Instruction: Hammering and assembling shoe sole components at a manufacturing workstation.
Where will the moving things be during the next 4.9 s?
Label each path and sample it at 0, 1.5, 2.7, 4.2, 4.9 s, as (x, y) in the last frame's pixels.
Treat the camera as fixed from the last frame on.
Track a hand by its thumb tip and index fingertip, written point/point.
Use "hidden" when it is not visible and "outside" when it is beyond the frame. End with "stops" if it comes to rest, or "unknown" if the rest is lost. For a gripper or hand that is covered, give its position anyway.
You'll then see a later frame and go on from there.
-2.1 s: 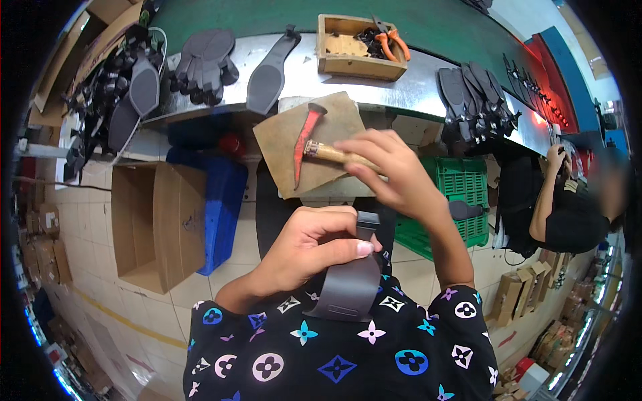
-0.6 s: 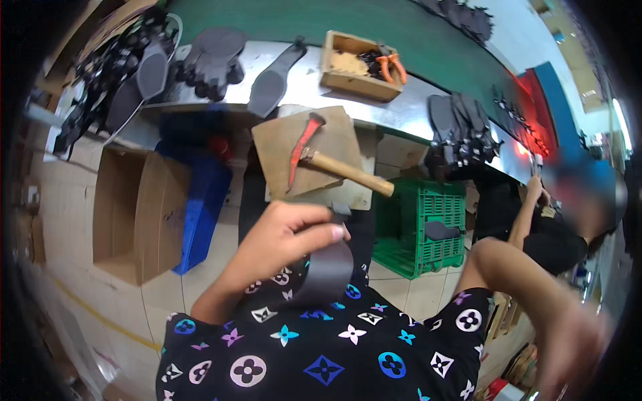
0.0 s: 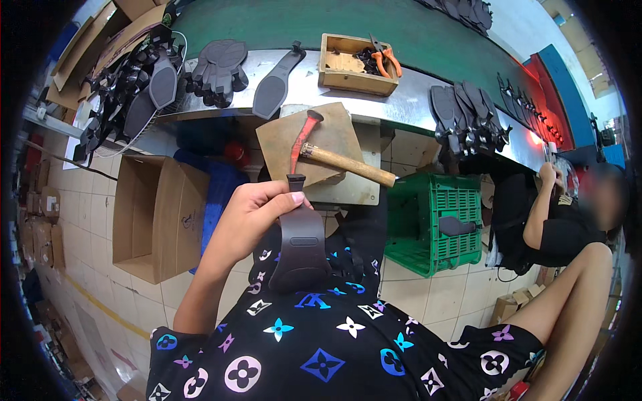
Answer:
orange-handled pliers: (383, 57) (375, 207) (392, 222) (402, 208) (383, 60)
black heeled shoe sole: (302, 239) (314, 255) (330, 260) (335, 261) (305, 271)
left hand: (297, 195)/(305, 210) (318, 214)/(333, 226) (335, 218)/(340, 231) (329, 215)/(334, 226) (292, 230)/(310, 239)
right hand: (527, 154)/(546, 150) (394, 235)/(373, 213) (405, 254)/(401, 233) (416, 248)/(422, 223) (355, 96)/(370, 76)

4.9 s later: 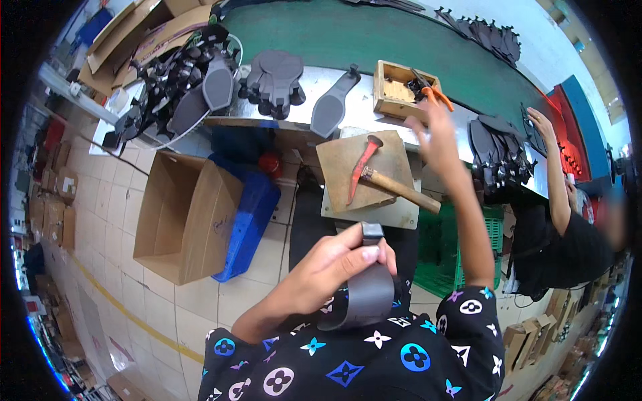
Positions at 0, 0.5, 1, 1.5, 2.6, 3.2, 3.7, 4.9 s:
red-headed hammer with wooden handle: (379, 179) (448, 167) (528, 224) (423, 163) (375, 197) stops
black heeled shoe sole: (369, 287) (374, 202) (383, 197) (389, 267) (477, 244) (482, 247) stops
square brown board: (365, 170) (365, 170) (365, 170) (365, 170) (365, 170) (365, 170) (365, 170) (356, 191)
left hand: (373, 249)/(382, 257) (367, 148)/(371, 136) (375, 166)/(371, 133) (396, 227)/(381, 232) (353, 171)/(353, 154) (249, 249)/(250, 243) (273, 258)/(273, 257) (305, 198)/(309, 189)
right hand: (407, 126)/(420, 108) (432, 192)/(431, 191) (458, 219)/(453, 203) (425, 185)/(434, 169) (488, 245)/(485, 244) (375, 296)/(366, 297) (388, 300)/(383, 301) (412, 203)/(398, 205)

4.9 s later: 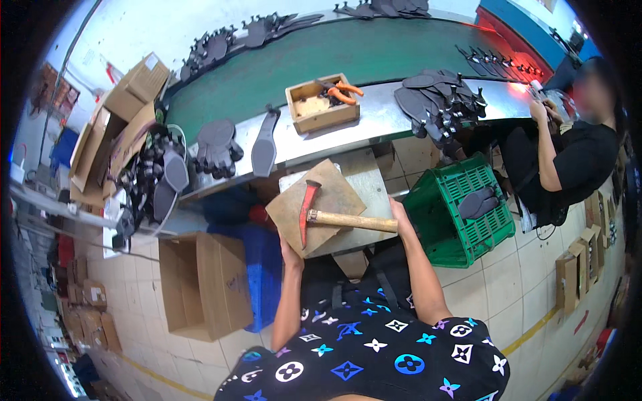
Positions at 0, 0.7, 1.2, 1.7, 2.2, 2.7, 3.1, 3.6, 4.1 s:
red-headed hammer with wooden handle: (329, 219) (329, 219) (329, 219) (329, 219) (329, 219) (350, 193) (361, 165) (402, 161) (361, 139)
black heeled shoe sole: hidden hidden hidden (449, 86) (394, 67) (260, 186) (312, 184) (301, 158) (294, 174)
square brown board: (315, 208) (332, 200) (334, 185) (337, 182) (337, 182) (337, 182) (348, 168) (349, 166) (340, 176)
left hand: (286, 232)/(289, 222) (324, 234)/(316, 218) (324, 213)/(321, 205) (307, 230)/(301, 216) (294, 199)/(257, 161) (274, 187)/(273, 194) (314, 158)/(310, 160) (310, 156)/(303, 158) (297, 167)/(302, 159)
right hand: (388, 194)/(377, 201) (387, 196)/(377, 200) (383, 195)/(384, 199) (446, 86)/(460, 81) (402, 53)/(397, 62) (381, 221)/(395, 199) (366, 202)/(377, 206) (393, 199)/(401, 210) (369, 175)/(380, 160)

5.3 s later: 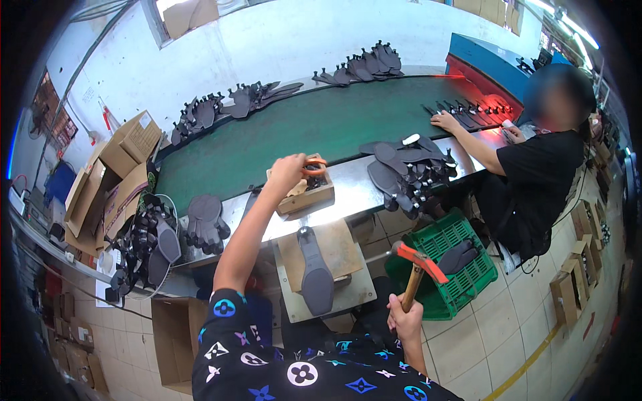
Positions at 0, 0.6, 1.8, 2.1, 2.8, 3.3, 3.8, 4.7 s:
red-headed hammer with wooden handle: (414, 280) (418, 285) (383, 234) (382, 248) (364, 252) (330, 204) (316, 223) (341, 237)
orange-handled pliers: (309, 165) hidden (269, 175) stops
black heeled shoe sole: (315, 273) (315, 273) (315, 273) (315, 273) (315, 273) (323, 275) (325, 284) (324, 283)
small black heel tip: hidden hidden (316, 268) (320, 279) (327, 280) (317, 229) (315, 236) (315, 235)
left hand: (305, 177)/(306, 162) (291, 166)/(283, 158) (309, 281)/(302, 275) (316, 294)/(305, 290) (322, 296)/(310, 292) (318, 237)/(312, 228) (317, 244)/(313, 232) (314, 243)/(315, 232)
right hand: (391, 296)/(393, 308) (397, 298)/(399, 307) (320, 278)/(323, 260) (324, 288)/(325, 272) (329, 289)/(331, 278) (322, 237)/(324, 230) (318, 239)/(319, 231) (345, 264)/(347, 255)

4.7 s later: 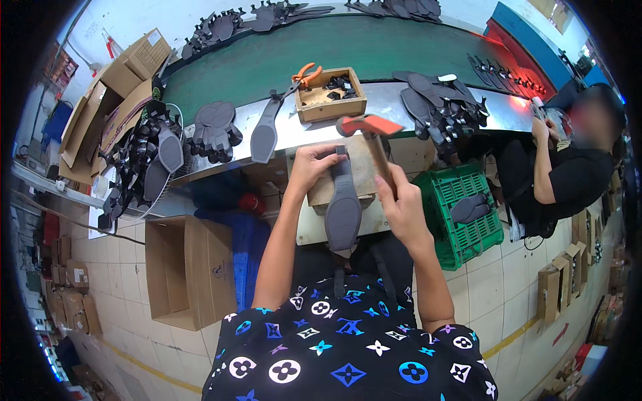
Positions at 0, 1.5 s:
red-headed hammer with wooden handle: (376, 150) (515, 179)
left hand: (339, 157)/(342, 145) (349, 173)/(321, 125)
right hand: (379, 179)/(380, 170) (445, 182)/(442, 177)

